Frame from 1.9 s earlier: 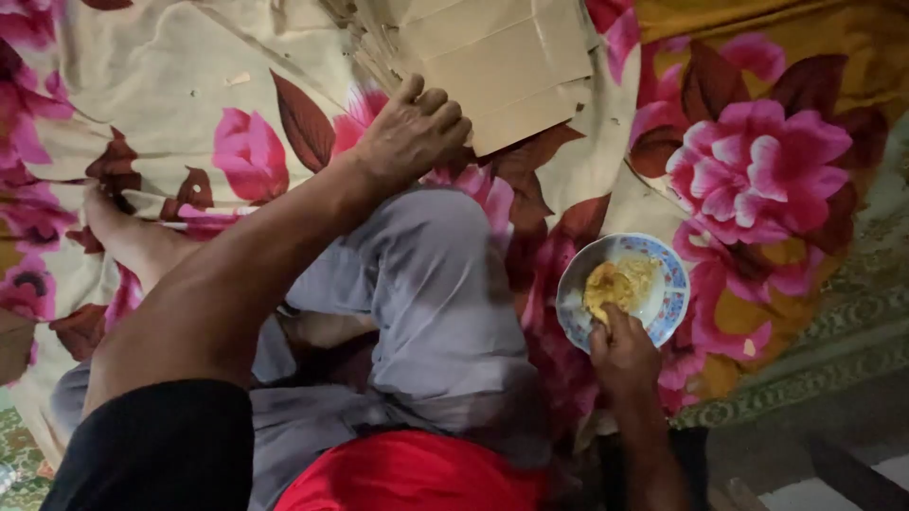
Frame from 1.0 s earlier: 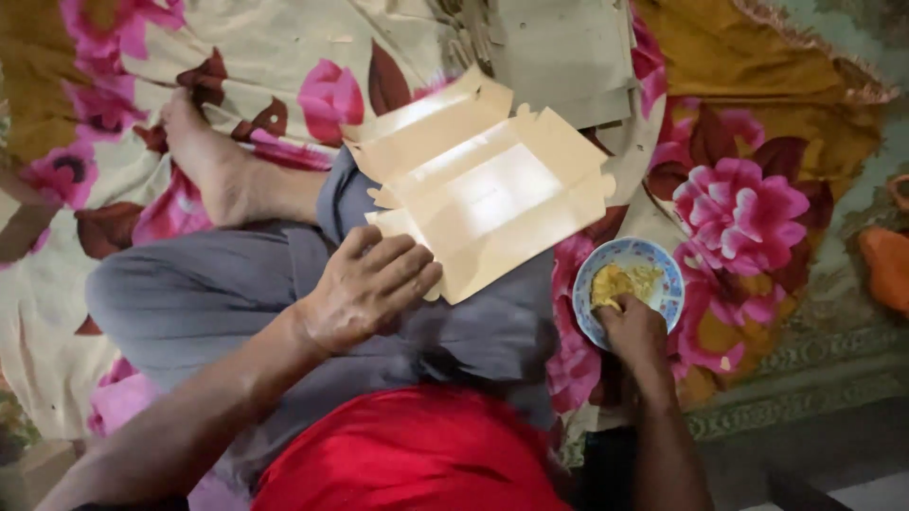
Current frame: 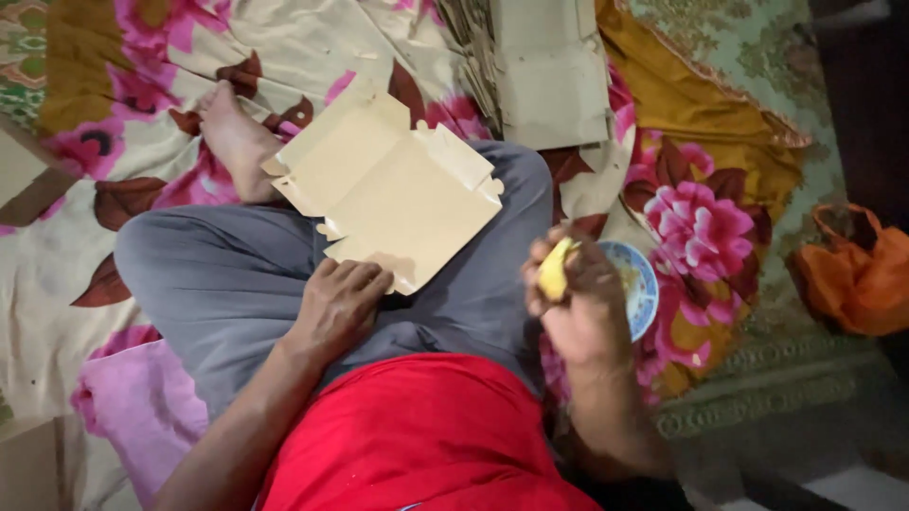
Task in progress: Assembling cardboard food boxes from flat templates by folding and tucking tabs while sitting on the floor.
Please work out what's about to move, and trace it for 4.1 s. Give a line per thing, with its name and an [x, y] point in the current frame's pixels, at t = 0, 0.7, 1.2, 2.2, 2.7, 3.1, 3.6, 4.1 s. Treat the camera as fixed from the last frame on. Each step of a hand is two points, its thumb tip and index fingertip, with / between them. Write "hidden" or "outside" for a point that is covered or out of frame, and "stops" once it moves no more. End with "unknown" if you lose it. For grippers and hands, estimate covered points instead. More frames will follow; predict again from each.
tan cardboard food box template: [384, 187] [388, 182] [397, 186] [388, 181] [395, 188] [406, 158] [424, 156] [405, 203]
left hand: [381, 281]/[394, 278] [380, 279]/[383, 283] [386, 286]/[392, 287] [366, 275]/[376, 282] [372, 280]/[381, 284] [309, 226]/[299, 207] [297, 213]/[297, 194] [354, 235]/[356, 234]
right hand: [569, 265]/[556, 234] [519, 350]/[433, 309] [556, 235]/[561, 227] [515, 147]/[523, 142] [440, 161]/[441, 143] [465, 137]/[462, 138] [505, 127]/[498, 120] [468, 143]/[464, 126]

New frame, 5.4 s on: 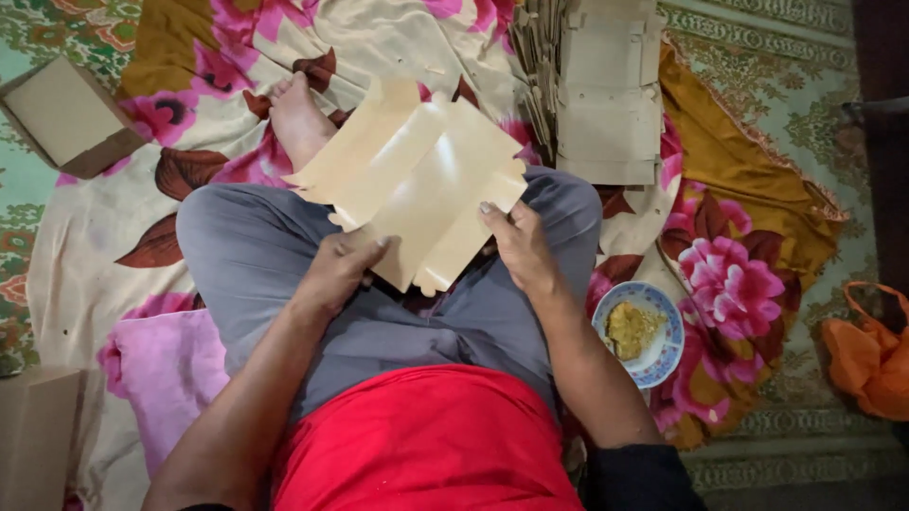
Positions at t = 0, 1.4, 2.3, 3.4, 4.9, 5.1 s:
tan cardboard food box template: [412, 185] [382, 201] [371, 190] [372, 189] [362, 185] [369, 183]
left hand: [384, 240]/[380, 249] [380, 255]/[390, 269] [387, 252]/[391, 261] [380, 250]/[387, 266] [402, 270]/[396, 254] [388, 250]/[394, 243]
right hand: [481, 201]/[481, 203] [437, 245]/[433, 231] [448, 249]/[448, 258] [456, 247]/[455, 257] [421, 249]/[429, 260] [421, 250]/[431, 260]

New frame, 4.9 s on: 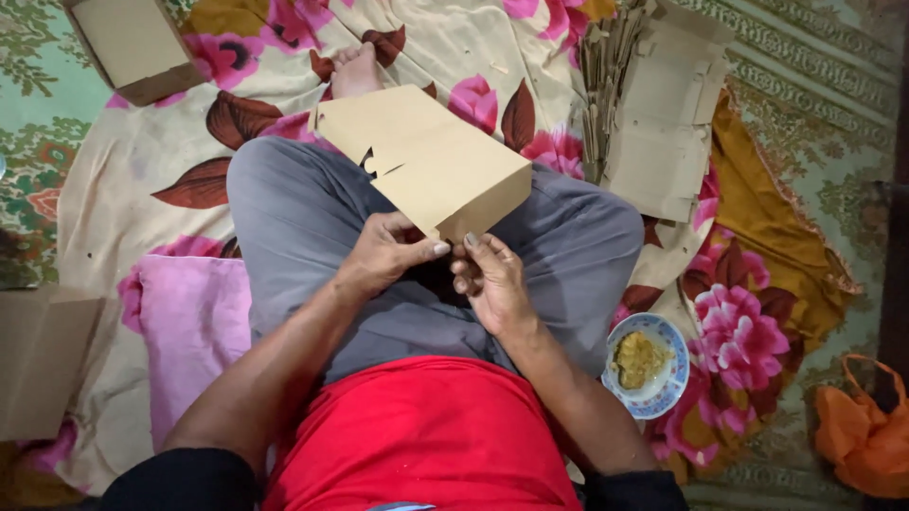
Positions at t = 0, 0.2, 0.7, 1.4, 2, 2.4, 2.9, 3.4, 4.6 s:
tan cardboard food box template: [426, 159] [433, 159] [438, 157] [438, 167] [425, 159] [428, 166] [402, 182] stops
left hand: [450, 250]/[446, 233] [439, 228]/[445, 223] [452, 252]/[450, 256] [436, 241]/[436, 263] [427, 222]/[432, 252] [447, 219]/[445, 240] [446, 217]/[447, 248] [460, 248]/[458, 269] [451, 247]/[456, 273]
right hand: [466, 234]/[472, 246] [467, 235]/[474, 247] [461, 237]/[462, 220] [449, 247]/[457, 242] [440, 246]/[439, 224] [461, 243]/[464, 238] [489, 246]/[497, 253] [479, 259]/[487, 265] [468, 273]/[478, 282]

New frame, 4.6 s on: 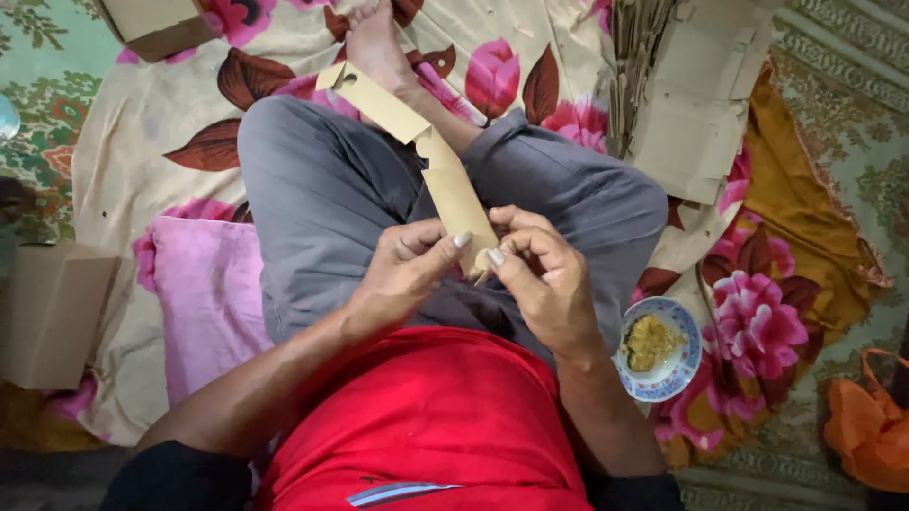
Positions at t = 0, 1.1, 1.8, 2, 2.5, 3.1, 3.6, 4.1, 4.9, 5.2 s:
tan cardboard food box template: [429, 156] [430, 169] [426, 176] [427, 178] [424, 180] [420, 179] [427, 173] [424, 177] stops
left hand: [475, 230]/[478, 258] [448, 246]/[454, 258] [447, 248]/[453, 267] [444, 246]/[452, 268] [453, 264]/[451, 279] [450, 265]/[452, 280] [451, 264]/[459, 272] [455, 265]/[462, 270] [453, 271]/[459, 275] [465, 270]/[471, 278]
right hand: [491, 258]/[500, 267] [490, 264]/[500, 280] [492, 266]/[507, 278] [495, 266]/[510, 278] [493, 271]/[508, 281] [487, 272]/[499, 281] [485, 278]/[494, 283] [489, 270]/[502, 280] [493, 272]/[504, 284] [496, 269]/[510, 283]

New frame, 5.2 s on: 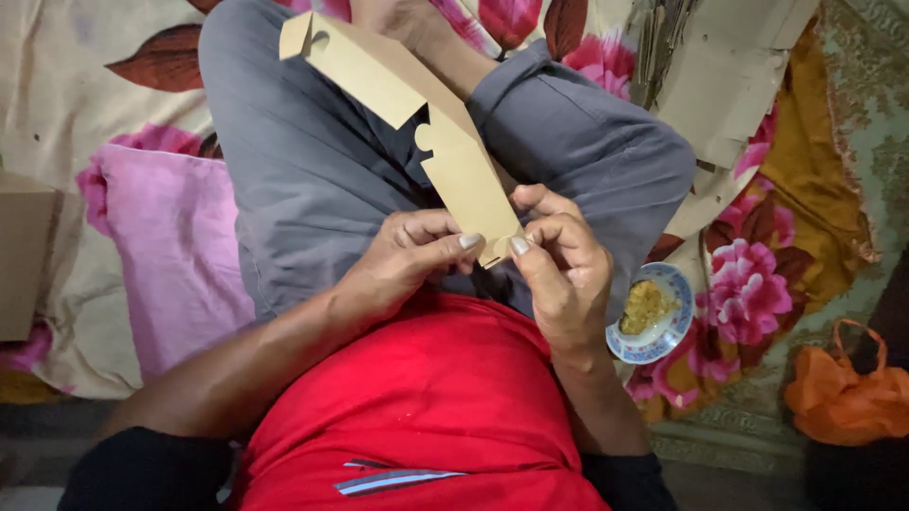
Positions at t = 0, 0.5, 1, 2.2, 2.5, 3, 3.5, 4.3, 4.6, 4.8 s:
tan cardboard food box template: [438, 125] [432, 124] [434, 131] [435, 125] [436, 127] [441, 117] [441, 120] [454, 114] stops
left hand: [475, 236]/[481, 245] [467, 249]/[473, 248] [469, 245]/[469, 241] [466, 241]/[473, 236] [462, 228]/[466, 239] [461, 223]/[466, 231] [455, 221]/[461, 228] [458, 211]/[464, 207] [464, 213]/[470, 204] [466, 217]/[470, 196]
right hand: [513, 240]/[527, 257] [514, 246]/[531, 264] [499, 246]/[518, 265] [506, 225]/[521, 244] [503, 227]/[518, 245] [503, 230]/[517, 245] [499, 231]/[505, 236] [491, 217]/[499, 226] [484, 215]/[495, 219] [483, 216]/[497, 216]

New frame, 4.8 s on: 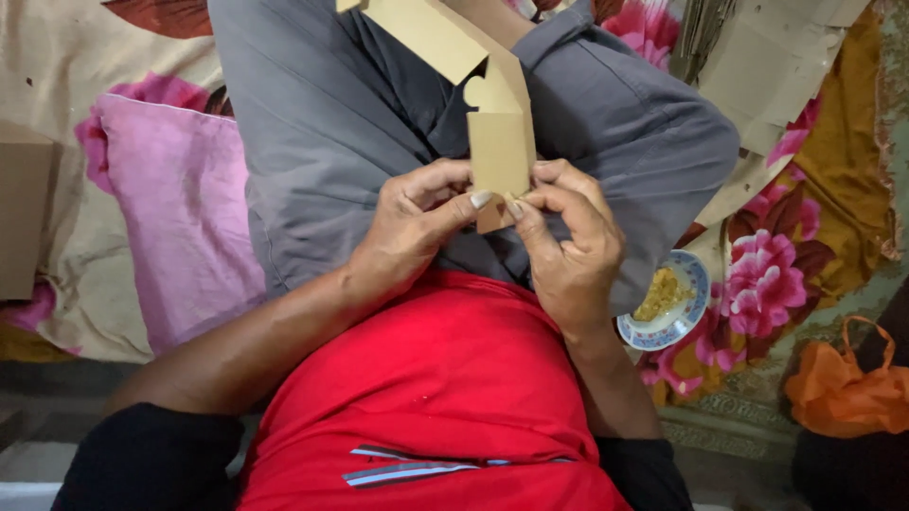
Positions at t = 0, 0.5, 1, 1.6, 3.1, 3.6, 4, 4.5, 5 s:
tan cardboard food box template: [487, 85] [466, 94] [471, 86] [464, 96] [506, 186] [638, 191] [636, 156] [577, 159] [587, 92]
left hand: [491, 198]/[496, 175] [504, 230]/[504, 224] [486, 210]/[482, 217] [482, 222]/[474, 218] [433, 203]/[468, 198] [411, 96]/[441, 102] [512, 209]/[509, 101] [489, 202]/[476, 109] [505, 184]/[473, 91]
right hand: [510, 198]/[525, 200] [518, 191]/[522, 192] [505, 209]/[523, 192] [499, 220]/[509, 197] [617, 166]/[589, 165] [699, 204]/[693, 185] [637, 163]/[670, 132] [574, 183]/[579, 151] [443, 233]/[495, 155]

